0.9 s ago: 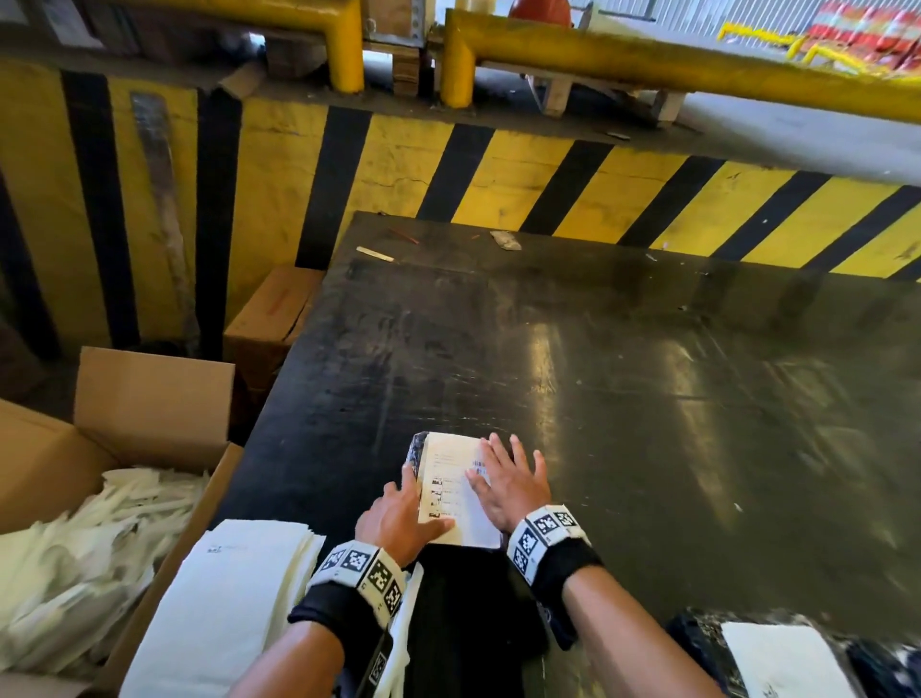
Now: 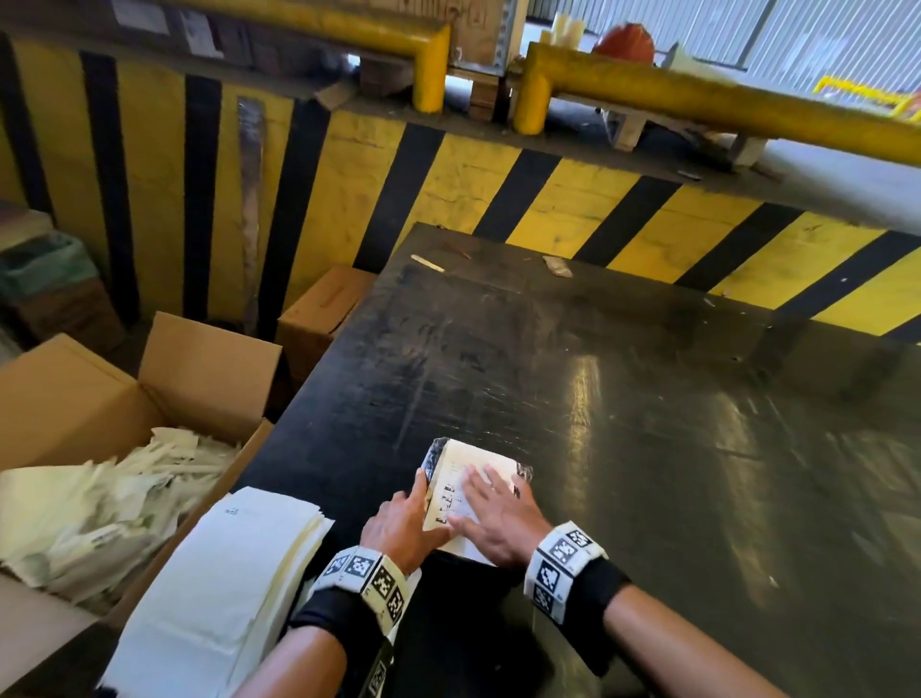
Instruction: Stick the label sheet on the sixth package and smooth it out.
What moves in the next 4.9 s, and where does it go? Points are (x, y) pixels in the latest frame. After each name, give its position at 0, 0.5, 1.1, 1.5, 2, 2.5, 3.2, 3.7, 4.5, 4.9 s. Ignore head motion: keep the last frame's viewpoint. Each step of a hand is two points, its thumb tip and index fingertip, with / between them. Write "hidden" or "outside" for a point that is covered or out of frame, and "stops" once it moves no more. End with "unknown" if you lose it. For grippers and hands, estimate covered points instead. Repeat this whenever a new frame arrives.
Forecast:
black plastic-wrapped package with white label: (473, 499) (473, 499) (473, 499) (473, 499) (473, 499) (473, 499) (473, 499) (473, 499) (471, 502) (494, 525)
left hand: (455, 523)/(418, 463) (454, 521)/(416, 463) (457, 521)/(419, 462) (456, 522)/(420, 466) (473, 550)/(490, 505) (413, 567)/(430, 515) (471, 523)/(480, 492) (473, 483)/(466, 470) (454, 519)/(436, 469) (483, 518)/(450, 471)
right hand: (451, 510)/(464, 473) (439, 496)/(451, 459) (465, 556)/(484, 515) (455, 588)/(486, 547) (504, 580)/(500, 587) (489, 544)/(499, 507) (479, 541)/(498, 507) (482, 546)/(498, 506) (492, 534)/(528, 507) (530, 556)/(558, 540)

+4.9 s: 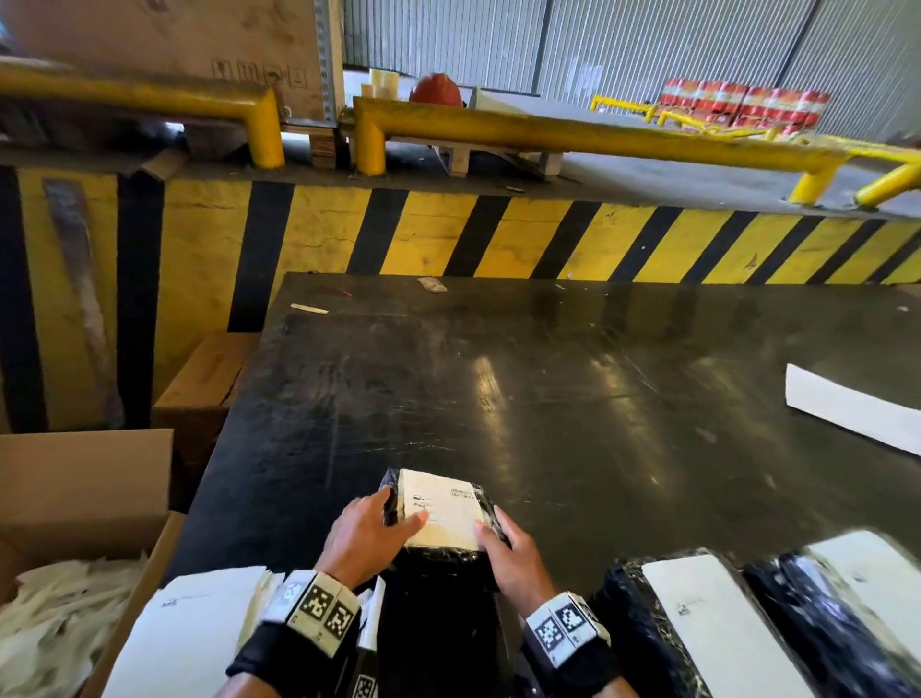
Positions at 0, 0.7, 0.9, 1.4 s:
black plastic-wrapped package with white label: (439, 515) (694, 575) (741, 607) (740, 627)
left hand: (427, 508)/(388, 483) (595, 652)/(562, 606) outside/(549, 679) outside/(547, 684)
right hand: (474, 524)/(494, 506) (784, 600)/(767, 551) (829, 630)/(810, 577) (837, 645)/(807, 588)

